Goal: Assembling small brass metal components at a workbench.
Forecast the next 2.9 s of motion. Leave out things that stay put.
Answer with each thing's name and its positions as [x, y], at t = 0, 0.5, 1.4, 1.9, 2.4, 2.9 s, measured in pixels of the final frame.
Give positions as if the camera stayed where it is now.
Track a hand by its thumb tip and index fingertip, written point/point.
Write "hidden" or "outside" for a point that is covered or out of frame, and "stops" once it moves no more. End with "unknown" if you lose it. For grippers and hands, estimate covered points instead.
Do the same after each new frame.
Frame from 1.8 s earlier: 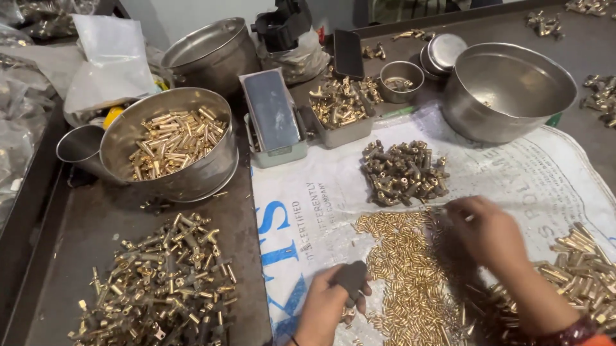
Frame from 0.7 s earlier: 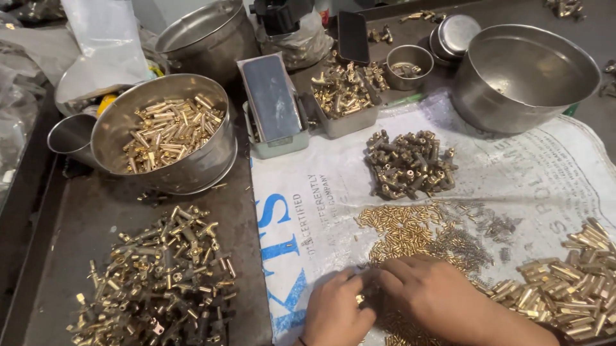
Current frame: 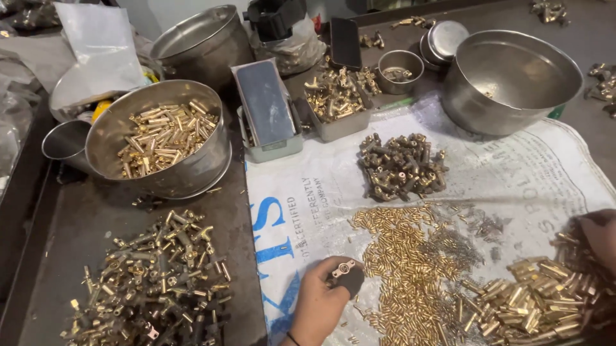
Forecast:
handful of small brass fittings: [342, 271] [354, 275] [351, 302] [338, 287] [336, 290] [348, 292]
left hand: [356, 279]/[360, 270] [358, 289]/[366, 269] [359, 272]/[372, 280] [335, 250]/[351, 262] [333, 249]/[346, 262] [358, 274]/[362, 275]
right hand: [581, 218]/[581, 221] [389, 257]/[377, 247] [377, 266]/[367, 244] [363, 243]/[359, 231] [353, 273]/[353, 259] [392, 196]/[394, 180]

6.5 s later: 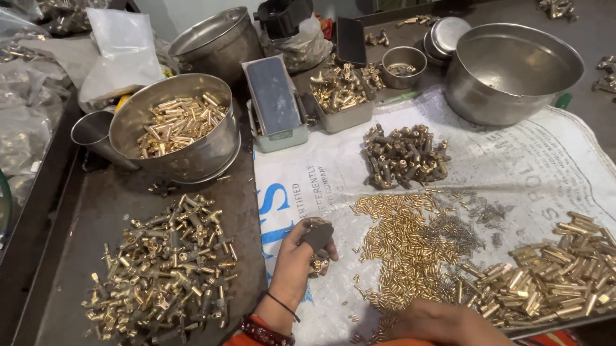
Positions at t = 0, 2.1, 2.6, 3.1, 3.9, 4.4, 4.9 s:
handful of small brass fittings: [318, 261] [316, 257] [319, 259] [322, 260] [344, 251] [373, 274] [355, 258]
left hand: [322, 231]/[328, 227] [319, 232]/[326, 228] [322, 234]/[329, 227] [325, 235]/[332, 227] [353, 252]/[357, 241] [388, 287]/[389, 267] [367, 262]/[371, 254]
right hand: outside/[397, 335] outside unknown

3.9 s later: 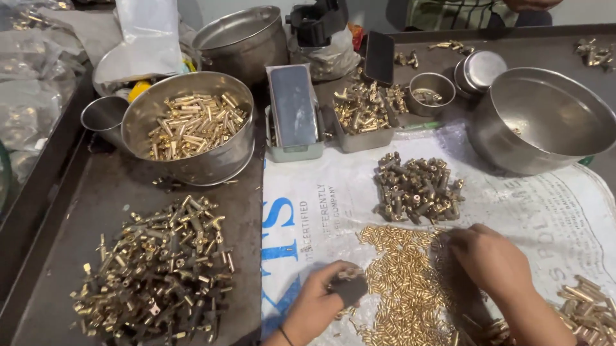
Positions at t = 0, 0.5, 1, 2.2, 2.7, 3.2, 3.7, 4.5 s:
handful of small brass fittings: [346, 286] [375, 319] [357, 296] [358, 301] [356, 305] [346, 310] [337, 310] [343, 320]
left hand: [356, 290]/[361, 278] [390, 337]/[392, 312] [370, 304]/[375, 294] [364, 316]/[369, 295] [369, 320]/[374, 300] [351, 279]/[364, 294] [335, 264]/[352, 283] [351, 280]/[356, 280]
right hand: [455, 249]/[451, 239] [405, 326]/[400, 313] [485, 322]/[486, 307] [380, 295]/[378, 286] [375, 302]/[374, 293] [376, 260]/[369, 254] [369, 267]/[364, 253] [363, 307]/[368, 295]

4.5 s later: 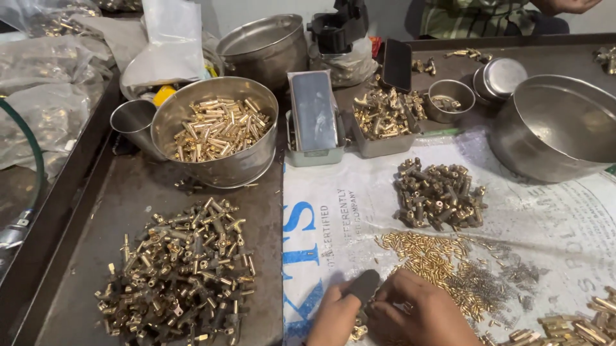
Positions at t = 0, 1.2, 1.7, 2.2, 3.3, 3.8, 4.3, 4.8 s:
handful of small brass fittings: [360, 322] [366, 285] [374, 292] hidden [358, 283] [381, 289] [393, 294] [385, 321]
left hand: [367, 283]/[372, 283] [378, 297]/[378, 276] [368, 306]/[375, 278] [409, 343]/[418, 332] [369, 296]/[378, 279] [388, 309]/[397, 292] [384, 318]/[396, 304] [394, 299]/[399, 310]
right hand: [381, 309]/[386, 297] [406, 275]/[401, 258] [395, 296]/[390, 284] [365, 269]/[348, 247] [595, 298]/[599, 290] [441, 287]/[438, 277] [411, 282]/[401, 280] [401, 305]/[390, 290]

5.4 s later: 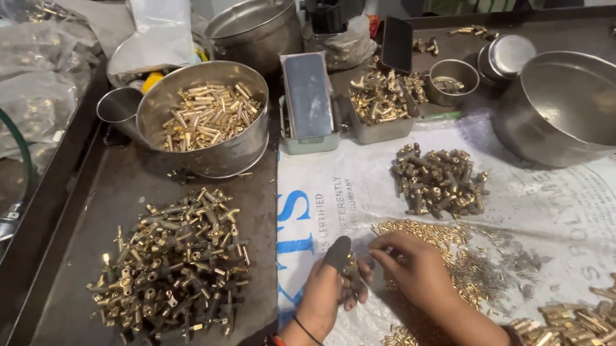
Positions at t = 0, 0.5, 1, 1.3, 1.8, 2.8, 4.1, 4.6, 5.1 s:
handful of small brass fittings: [352, 277] [358, 287] [367, 295] [363, 302] [374, 288] [377, 285] [380, 297] [377, 286] [372, 281]
left hand: [342, 247]/[364, 271] [351, 256]/[370, 280] [368, 268]/[375, 287] [374, 268]/[384, 268] [377, 301]/[386, 287] [383, 302]/[395, 293] [382, 307]/[390, 288] [383, 298]/[394, 284] [374, 298]/[390, 284]
right hand: [379, 259]/[376, 249] [373, 283]/[374, 272] [411, 202]/[423, 203] [411, 252]/[406, 229] [477, 235]/[476, 226] [409, 292]/[402, 286] [403, 300]/[398, 284] [610, 279]/outside [428, 263]/[425, 256]

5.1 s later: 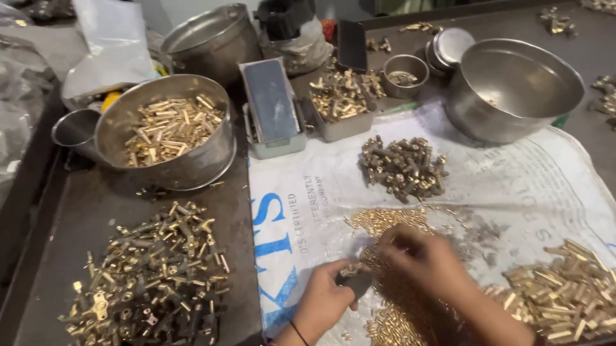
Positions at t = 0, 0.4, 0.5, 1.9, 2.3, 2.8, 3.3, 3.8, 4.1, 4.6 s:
handful of small brass fittings: [350, 272] [357, 274] [360, 277] [335, 275] [336, 288] [305, 266] [358, 305] [349, 294] [353, 273] [352, 273]
left hand: [353, 288]/[367, 272] [361, 290]/[369, 278] [364, 291]/[368, 275] [325, 244]/[344, 267] [330, 263]/[339, 264] [295, 237]/[312, 249] [371, 278]/[376, 288] [358, 263]/[370, 267] [367, 273]/[371, 269] [367, 288]/[371, 274]
right hand: [399, 247]/[396, 241] [383, 261]/[371, 256] [382, 261]/[376, 263] [357, 257]/[352, 245] [346, 276]/[346, 265] [324, 339]/[314, 327] [434, 198]/[440, 183] [414, 243]/[412, 232] [442, 221]/[441, 212] [388, 254]/[382, 241]

